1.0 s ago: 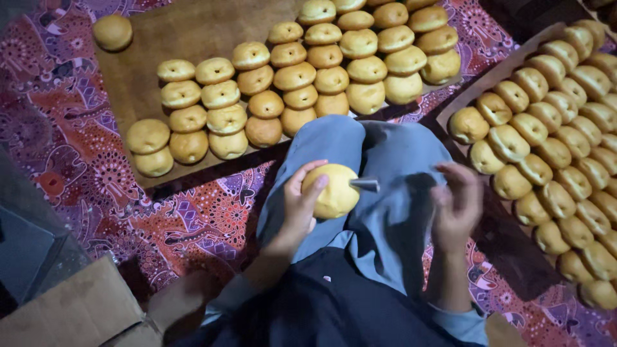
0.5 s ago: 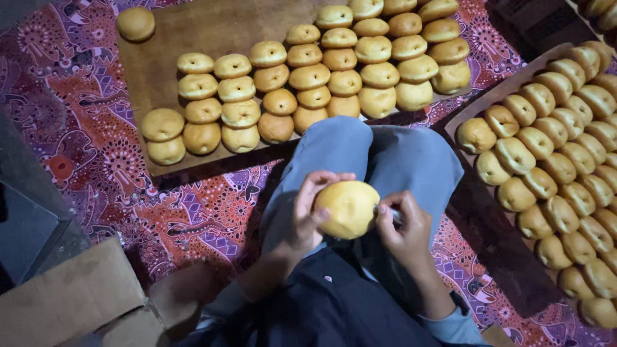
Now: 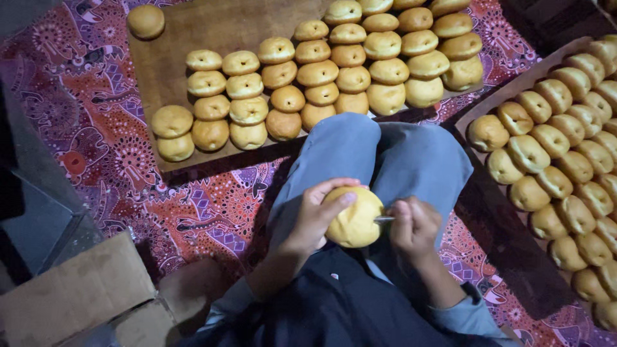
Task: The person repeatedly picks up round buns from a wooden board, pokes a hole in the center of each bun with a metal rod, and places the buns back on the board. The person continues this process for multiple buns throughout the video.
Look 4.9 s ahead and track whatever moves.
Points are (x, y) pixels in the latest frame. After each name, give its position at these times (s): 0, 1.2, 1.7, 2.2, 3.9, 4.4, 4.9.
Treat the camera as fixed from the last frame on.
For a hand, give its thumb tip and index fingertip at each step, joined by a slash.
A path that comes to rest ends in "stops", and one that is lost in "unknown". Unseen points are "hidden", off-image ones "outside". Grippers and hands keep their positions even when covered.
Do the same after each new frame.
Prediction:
pale yellow round bun: (354, 217) (347, 216) (331, 209) (314, 176) (165, 101) stops
golden round bun: (146, 21) (146, 21) hidden hidden (181, 33) (302, 137) (355, 207)
metal rod: (385, 219) hidden hidden hidden (363, 127) (357, 181) hidden
left hand: (352, 196)/(356, 184) (344, 193)/(349, 183) (322, 184)/(330, 172) (318, 202)/(303, 148) (195, 77)/(189, 69) (296, 149)/(298, 134) (353, 192)/(355, 181)
right hand: (400, 203)/(394, 213) (372, 196)/(372, 209) (359, 186)/(360, 201) (339, 149)/(337, 162) (381, 118)/(379, 125) (368, 182)/(378, 179) (367, 202)/(375, 211)

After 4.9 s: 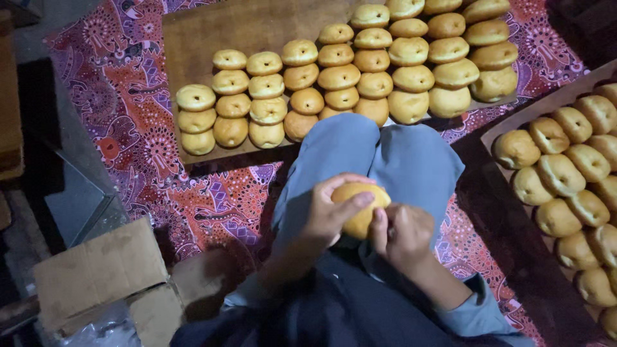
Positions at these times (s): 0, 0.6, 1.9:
golden round bun: (360, 208) (363, 206) (330, 199)
left hand: (364, 194)/(368, 183) (362, 176)/(369, 172) (350, 166)/(357, 161)
right hand: (378, 206)/(386, 216) (400, 197)/(397, 205) (372, 173)/(374, 185)

